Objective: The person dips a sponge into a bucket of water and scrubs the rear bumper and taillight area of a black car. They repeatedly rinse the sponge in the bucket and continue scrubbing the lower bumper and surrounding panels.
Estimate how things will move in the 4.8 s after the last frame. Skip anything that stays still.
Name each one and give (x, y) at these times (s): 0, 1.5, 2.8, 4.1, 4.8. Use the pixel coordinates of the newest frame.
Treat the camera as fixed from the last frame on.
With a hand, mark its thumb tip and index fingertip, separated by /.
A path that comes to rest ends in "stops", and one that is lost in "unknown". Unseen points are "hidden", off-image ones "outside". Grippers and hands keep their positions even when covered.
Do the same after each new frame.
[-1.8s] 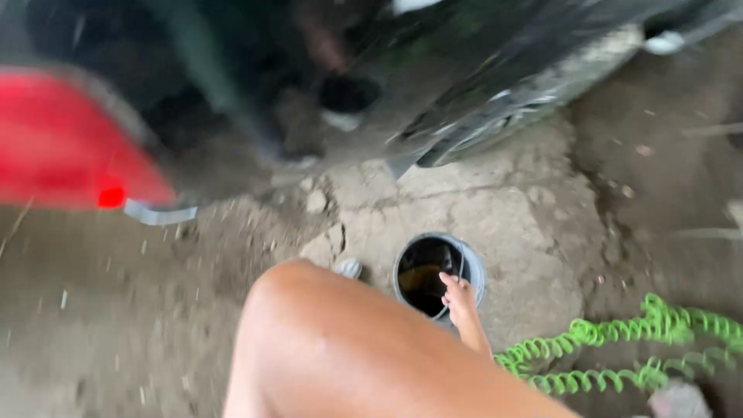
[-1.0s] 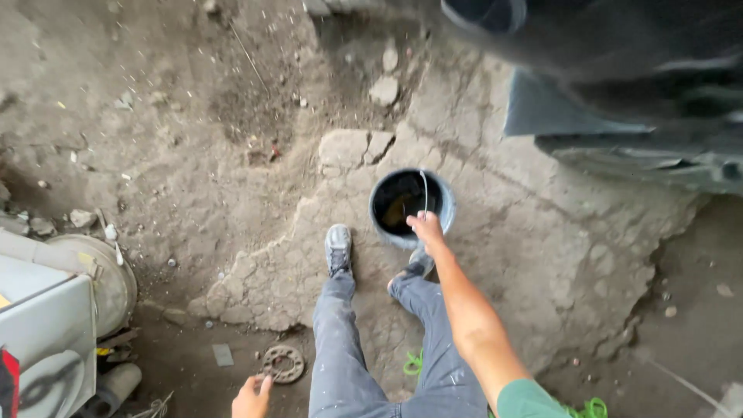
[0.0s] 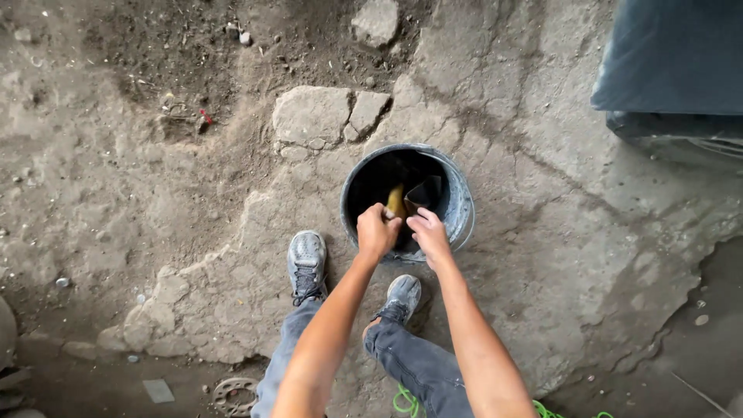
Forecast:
gray sandpaper pad: (420, 195) (371, 245) outside hidden hidden
left hand: (401, 220)/(391, 215) (360, 230)/(365, 236) outside/(687, 305) unknown
right hand: (413, 217)/(419, 206) (364, 272)/(384, 254) outside unknown

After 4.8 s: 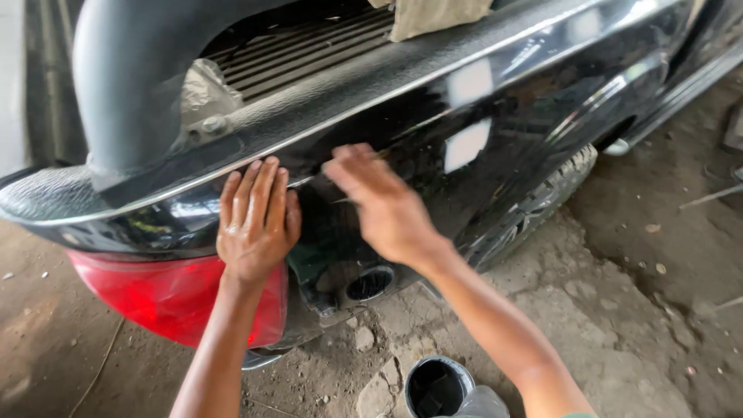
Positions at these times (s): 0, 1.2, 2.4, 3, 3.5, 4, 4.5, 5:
gray sandpaper pad: (348, 176) (301, 182) (371, 162) (380, 220) (263, 199) (351, 171) (221, 212) (339, 151)
left hand: (286, 191)/(279, 169) (262, 199)/(251, 176) (246, 203)/(248, 188) (368, 234)/(333, 195) (298, 211)/(241, 176) (354, 157)/(296, 156) (275, 167)/(204, 182) (328, 145)/(268, 151)
right hand: (373, 188)/(340, 157) (324, 196)/(291, 154) (358, 193)/(355, 148) (387, 208)/(371, 205) (386, 74)/(385, 60) (378, 64)/(368, 39) (378, 70)/(371, 45) (383, 65)/(376, 41)

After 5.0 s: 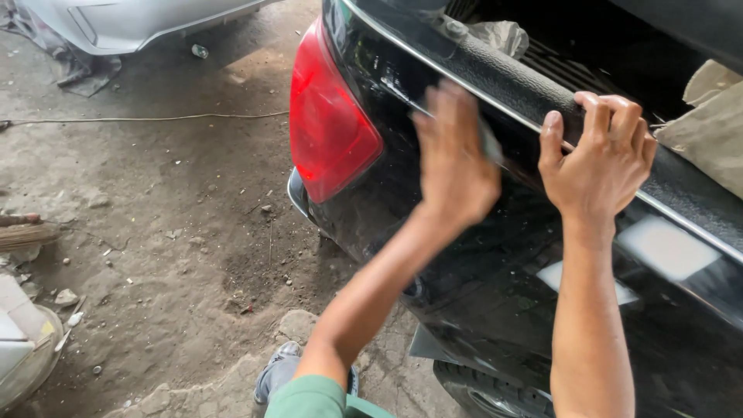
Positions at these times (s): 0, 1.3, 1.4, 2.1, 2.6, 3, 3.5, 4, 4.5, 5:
gray sandpaper pad: (470, 137) (433, 124) (411, 108) (398, 105) (425, 122) (405, 114) (376, 89) (362, 81) (383, 135) (326, 33)
left hand: (470, 128)/(440, 83) (467, 153)/(473, 102) (455, 137)/(451, 86) (443, 139)/(427, 89) (443, 140)/(418, 89) (419, 128)/(391, 89) (393, 107)/(365, 72) (398, 115)/(355, 87) (398, 145)/(363, 110) (355, 54)/(326, 34)

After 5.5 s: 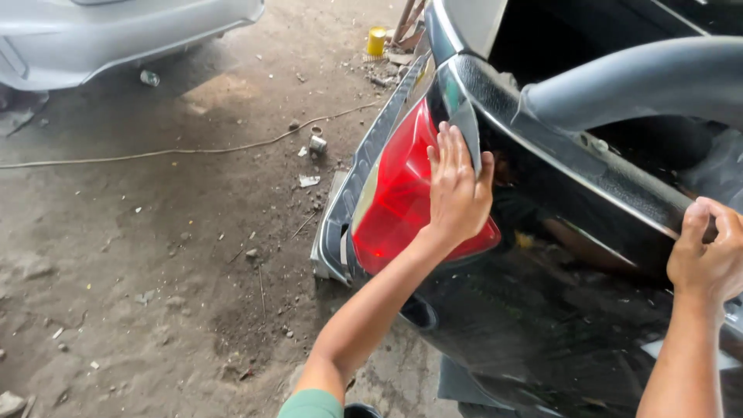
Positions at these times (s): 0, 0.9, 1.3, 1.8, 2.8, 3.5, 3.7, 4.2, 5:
gray sandpaper pad: (464, 134) (447, 95) (456, 101) (445, 66) (438, 98) (459, 143) (430, 108) (445, 131) (512, 229)
left hand: (482, 139)/(450, 114) (471, 123)/(458, 97) (476, 117)/(451, 88) (472, 108)/(450, 81) (459, 116)/(448, 93) (475, 153)/(436, 128) (461, 130)/(441, 105) (480, 159)/(437, 133) (529, 254)/(492, 216)
right hand: (696, 211)/(697, 209) (695, 223)/(694, 214) (695, 220)/(693, 211) (689, 222)/(688, 215) (685, 221)/(681, 218) (685, 219)/(676, 216) (683, 219)/(677, 217) (680, 217)/(670, 215) (681, 207)/(677, 202)

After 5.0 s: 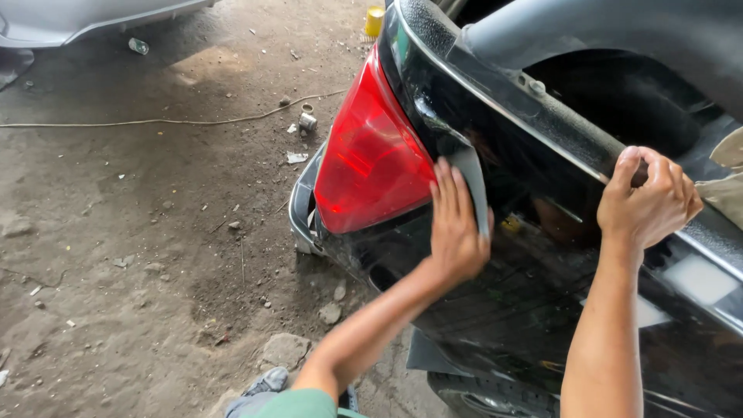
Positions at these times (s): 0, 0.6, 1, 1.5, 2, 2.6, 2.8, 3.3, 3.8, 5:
gray sandpaper pad: (469, 186) (463, 135) (467, 148) (472, 164) (401, 68) (448, 102) (455, 106) (414, 79) (404, 58) (406, 53)
left hand: (484, 211)/(450, 172) (473, 175)/(453, 123) (478, 191)/(457, 136) (472, 172)/(452, 125) (403, 100)/(403, 37) (461, 122)/(434, 68) (470, 116)/(436, 66) (439, 108)/(412, 51) (412, 81)/(400, 31) (404, 79)/(406, 31)

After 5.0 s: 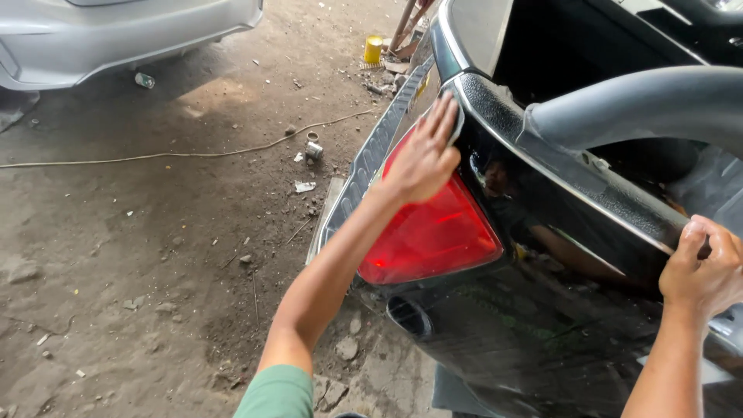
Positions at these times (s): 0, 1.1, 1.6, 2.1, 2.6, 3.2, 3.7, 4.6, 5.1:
gray sandpaper pad: (453, 118) (444, 115) (452, 132) (523, 192) (559, 224) (477, 156) (451, 116) (540, 292) outside
left hand: (452, 145)/(452, 96) (449, 141)/(444, 84) (465, 160)/(452, 111) (542, 215)/(514, 159) (569, 245)/(554, 188) (497, 165)/(461, 131) (459, 133)/(444, 101) (538, 309)/(526, 255) outside/(472, 415)
right hand: (693, 239)/(691, 232) (687, 238)/(677, 236) (680, 236)/(675, 233) (684, 232)/(679, 227) (688, 226)/(687, 220) (688, 229)/(685, 223) (676, 236)/(672, 233) (617, 324)/(652, 315) outside

